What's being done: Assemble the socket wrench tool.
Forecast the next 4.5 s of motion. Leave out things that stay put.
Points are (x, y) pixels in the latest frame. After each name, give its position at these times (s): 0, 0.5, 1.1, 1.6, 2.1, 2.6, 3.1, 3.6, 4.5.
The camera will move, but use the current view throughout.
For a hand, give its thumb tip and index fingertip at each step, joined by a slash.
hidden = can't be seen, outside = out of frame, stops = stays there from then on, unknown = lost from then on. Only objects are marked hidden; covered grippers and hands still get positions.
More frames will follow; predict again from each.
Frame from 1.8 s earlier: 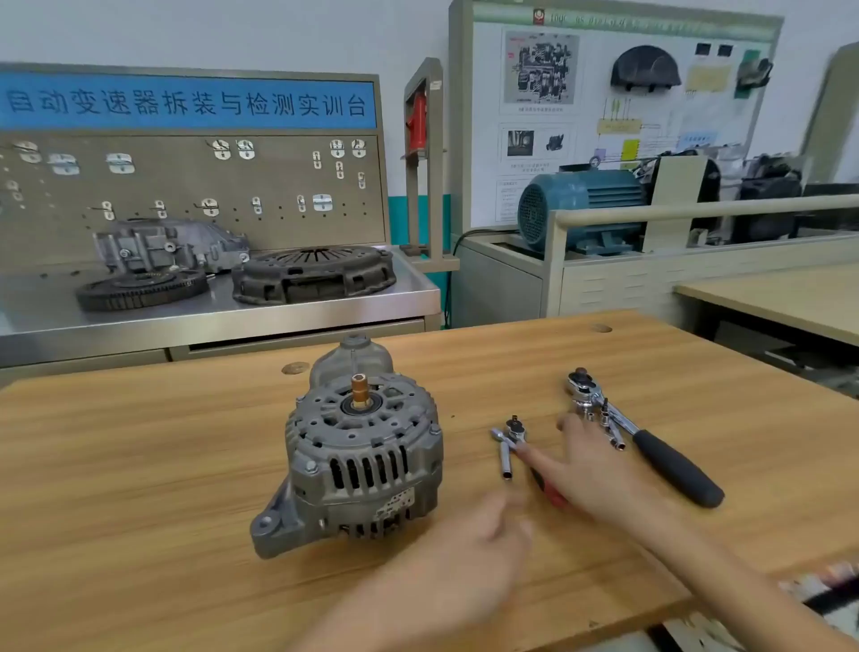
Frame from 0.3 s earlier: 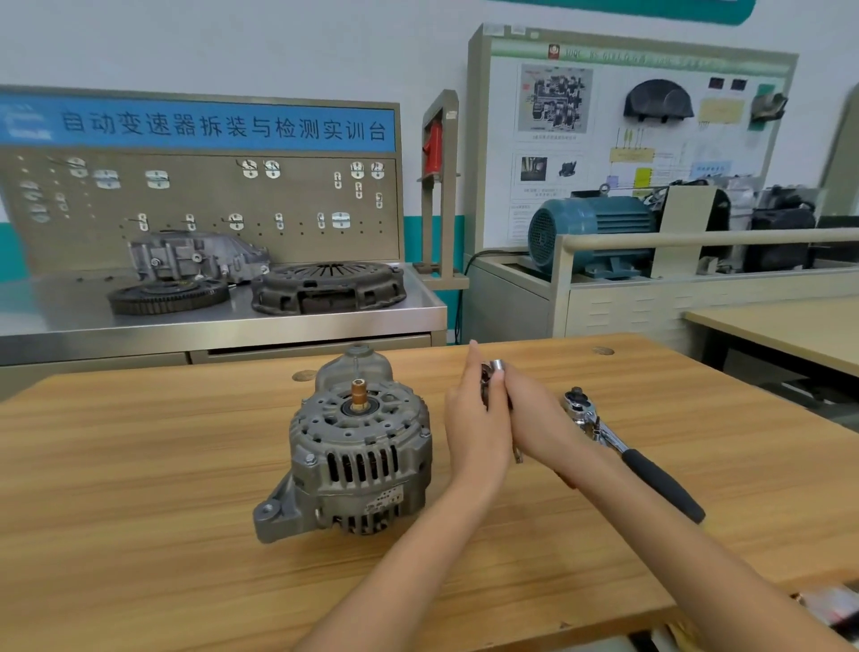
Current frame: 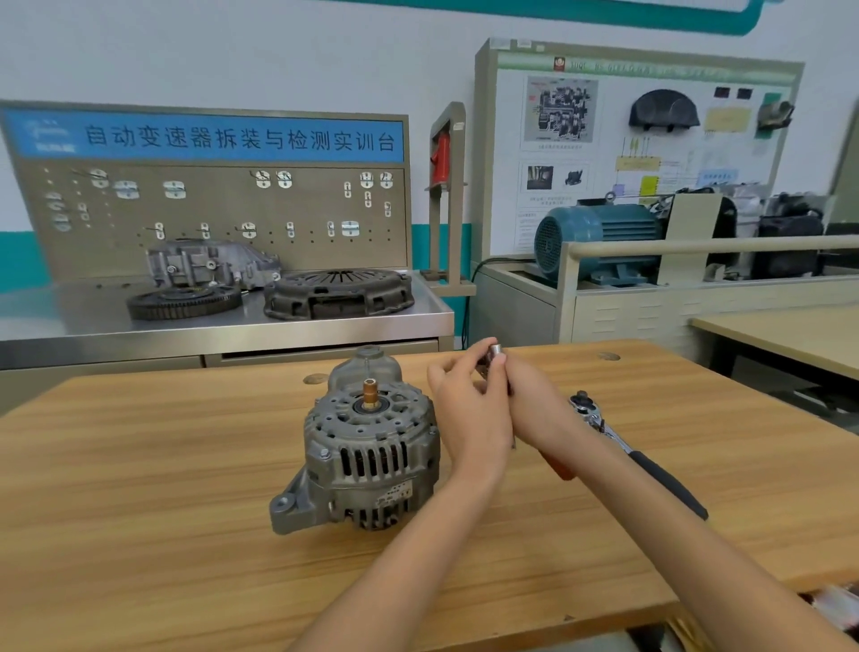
red-handled ratchet wrench: (533, 422) (487, 368) (408, 356) (401, 350) (407, 352) (394, 373) (417, 365) (396, 362) (395, 354)
chrome extension bar: (505, 399) (385, 302) (325, 318) (301, 306) (299, 325) (305, 327) (336, 322) (331, 348) (329, 328)
chrome deep socket: hidden hidden hidden hidden hidden hidden (266, 335) (271, 356) (269, 342)
left hand: (496, 350)/(490, 331) (392, 251)/(410, 227) (348, 308)/(357, 271) (342, 294)/(354, 264) (344, 295)/(360, 279) (343, 310)/(318, 347) (276, 305)/(286, 291) (273, 334)/(258, 330) (250, 300)/(309, 309)
right hand: (472, 375)/(464, 369) (460, 290)/(430, 312) (369, 285)/(369, 303) (355, 278)/(363, 299) (359, 279)/(371, 299) (351, 296)/(361, 326) (371, 291)/(380, 315) (361, 317)/(382, 350) (364, 301)/(383, 338)

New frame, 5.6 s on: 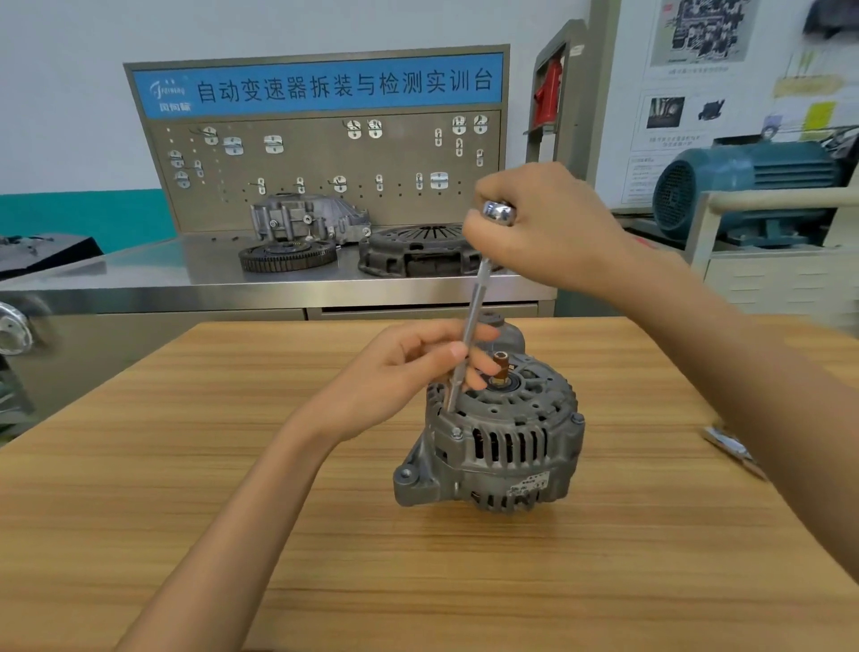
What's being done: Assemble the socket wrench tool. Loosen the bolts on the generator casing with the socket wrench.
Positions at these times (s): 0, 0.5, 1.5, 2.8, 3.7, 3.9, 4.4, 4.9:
red-handled ratchet wrench: (505, 216) (457, 226) (537, 226) (405, 226) (505, 228) (501, 227) (557, 224) (467, 232)
chrome extension bar: (476, 302) (454, 319) (450, 340) (455, 330) (456, 359) (453, 358) (455, 355) (465, 319)
chrome deep socket: (455, 386) (453, 407) (455, 416) stops
left hand: (466, 346)/(498, 332) (456, 366)/(484, 352) (467, 388)/(488, 378) (459, 402)/(472, 378) (484, 398)/(457, 388) (482, 389)/(463, 382) (480, 389)/(473, 379) (470, 379)/(486, 361)
right hand: (466, 214)/(506, 232) (424, 234)/(463, 241) (412, 200)/(440, 241) (421, 214)/(419, 249) (432, 192)/(428, 246) (424, 191)/(427, 247) (429, 203)/(437, 225) (413, 188)/(440, 255)

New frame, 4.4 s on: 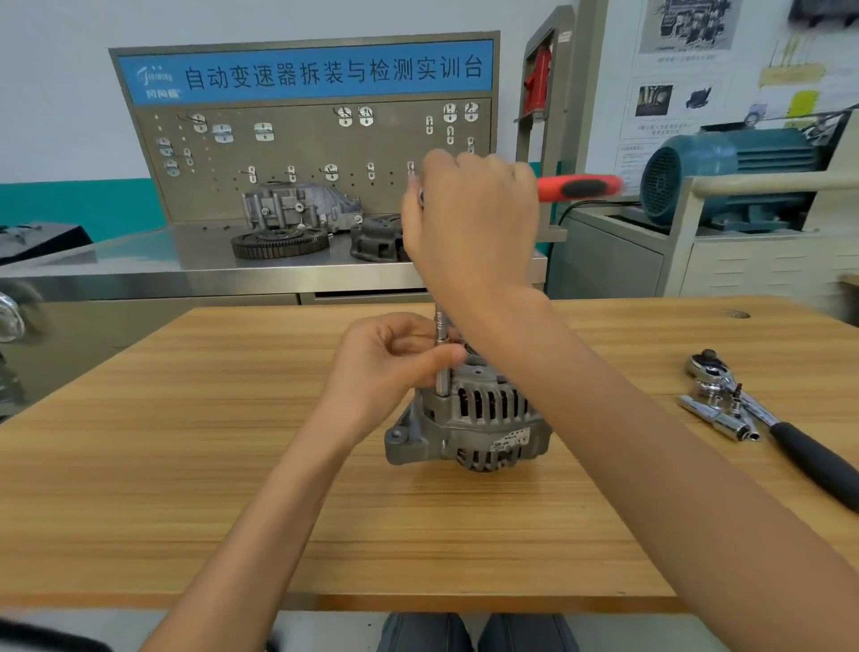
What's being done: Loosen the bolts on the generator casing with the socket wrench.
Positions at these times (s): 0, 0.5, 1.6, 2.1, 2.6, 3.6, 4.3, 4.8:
red-handled ratchet wrench: (534, 191) (450, 196) (493, 190) (515, 186) (431, 193) (437, 191) (433, 189) (465, 188)
chrome extension bar: (440, 317) (449, 281) (435, 302) (438, 308) (434, 297) (437, 287) stops
left hand: (464, 349)/(458, 340) (454, 341)/(469, 323) (452, 345)/(451, 335) (455, 349)/(456, 333) (454, 347)/(464, 330) stops
right hand: (414, 172)/(423, 194) (399, 156)/(424, 216) (402, 159)/(420, 214) (406, 158)/(420, 205) (395, 151)/(414, 213) (395, 151)/(427, 210) (385, 155)/(404, 223) (396, 153)/(423, 207)

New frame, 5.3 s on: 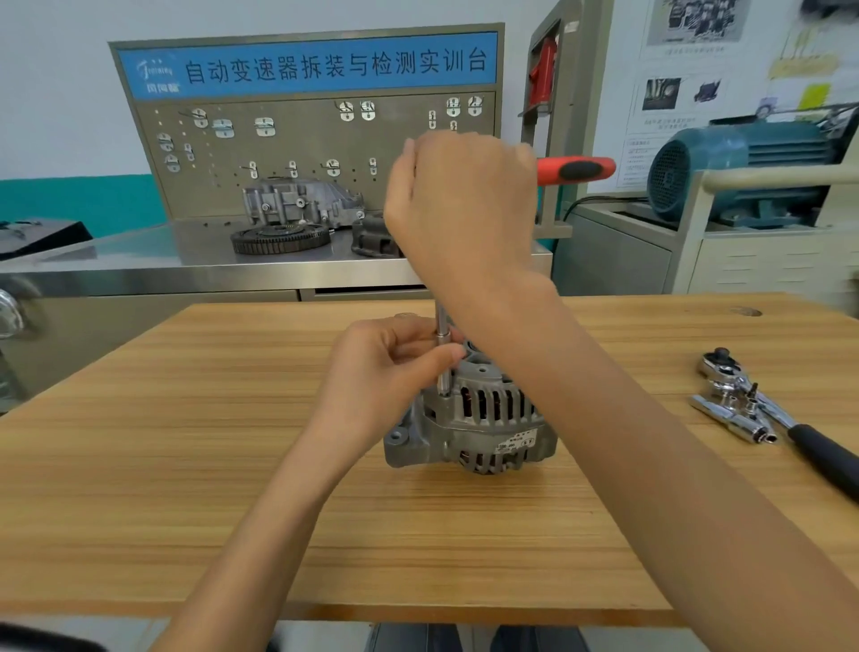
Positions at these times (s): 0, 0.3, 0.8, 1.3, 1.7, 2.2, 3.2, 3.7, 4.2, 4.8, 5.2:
red-handled ratchet wrench: (528, 173) (439, 169) (516, 168) (444, 172) (496, 173) (530, 168) (469, 172) (519, 173) (446, 171) (420, 172) (479, 168)
chrome extension bar: (442, 309) (425, 291) (439, 320) (441, 277) (441, 285) (441, 304) (434, 290) (443, 304) (441, 273) (441, 269) (436, 298)
left hand: (458, 347)/(467, 330) (441, 343)/(459, 322) (451, 339)/(463, 326) (456, 339)/(473, 330) (455, 327)/(474, 321) (463, 327)/(472, 318) (463, 344)/(468, 320) stops
right hand: (404, 128)/(413, 171) (362, 138)/(392, 196) (400, 130)/(402, 165) (398, 134)/(424, 200) (405, 137)/(421, 195) (405, 133)/(416, 175) (386, 136)/(399, 198) (411, 133)/(420, 187) (392, 141)/(412, 207) (387, 140)/(413, 204) (395, 136)/(405, 198)

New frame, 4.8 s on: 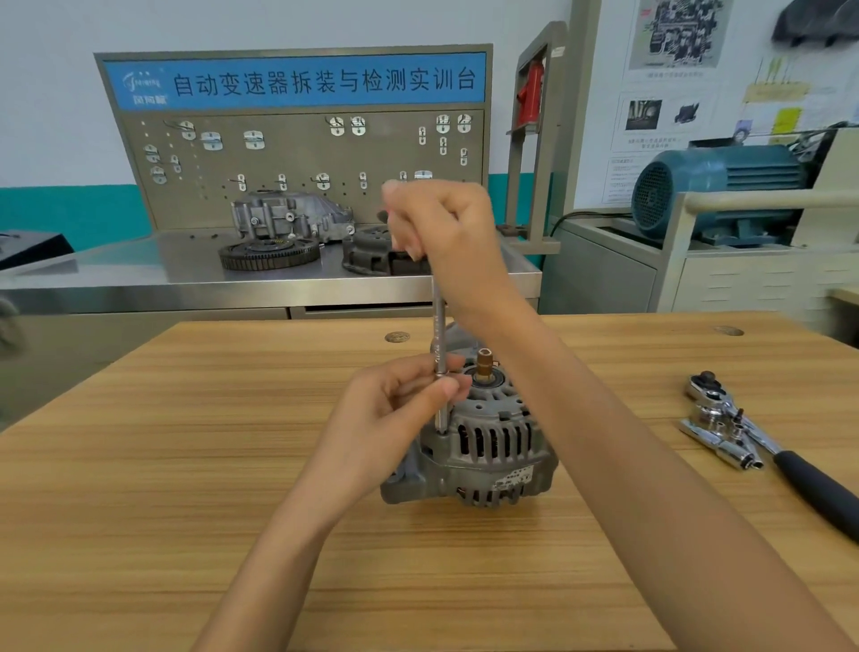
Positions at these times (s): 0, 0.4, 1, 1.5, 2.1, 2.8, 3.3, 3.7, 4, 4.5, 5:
red-handled ratchet wrench: (419, 219) (477, 214) (485, 212) (494, 216) (495, 214) (518, 219) (436, 219) (417, 228) (492, 211) (405, 232) hidden
chrome extension bar: (439, 312) (434, 340) (436, 344) (437, 345) (435, 349) (440, 346) (438, 327) (436, 310) (436, 351) (439, 312) (438, 310)
right hand: (387, 187)/(412, 251) (394, 181)/(404, 243) (388, 183)/(394, 239) (402, 186)/(405, 237) (399, 187)/(396, 236) (411, 178)/(414, 235) (403, 178)/(414, 251) (392, 175)/(396, 244) (402, 173)/(409, 244) (391, 173)/(394, 244) (391, 177)/(408, 250)

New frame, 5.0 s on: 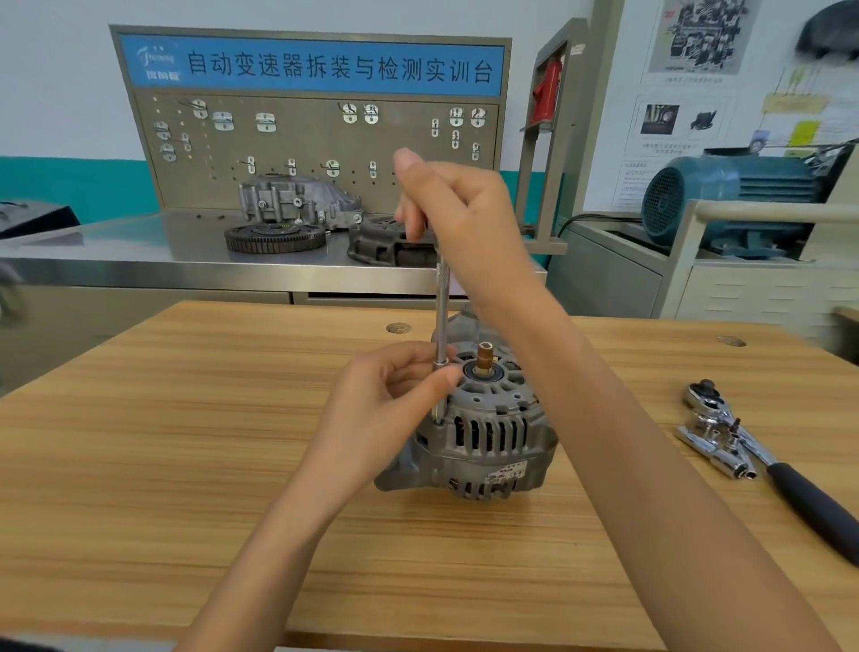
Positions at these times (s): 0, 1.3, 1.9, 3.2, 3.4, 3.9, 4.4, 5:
red-handled ratchet wrench: hidden (453, 205) (434, 206) (491, 194) (492, 201) (488, 200) (425, 209) (402, 202)
chrome extension bar: (442, 300) (442, 307) (436, 326) (434, 330) (437, 331) (439, 335) (449, 294) (438, 307)
left hand: (467, 372)/(460, 349) (450, 372)/(462, 347) (453, 380)/(456, 356) (447, 364)/(457, 355) (450, 368)/(458, 355) (456, 374)/(462, 355) (458, 370)/(468, 346) (447, 379)/(462, 356)
right hand: (402, 161)/(414, 236) (411, 157)/(425, 231) (402, 158)/(414, 232) (410, 149)/(413, 215) (413, 153)/(413, 218) (410, 152)/(413, 222) (405, 165)/(418, 233) (396, 161)/(395, 234)

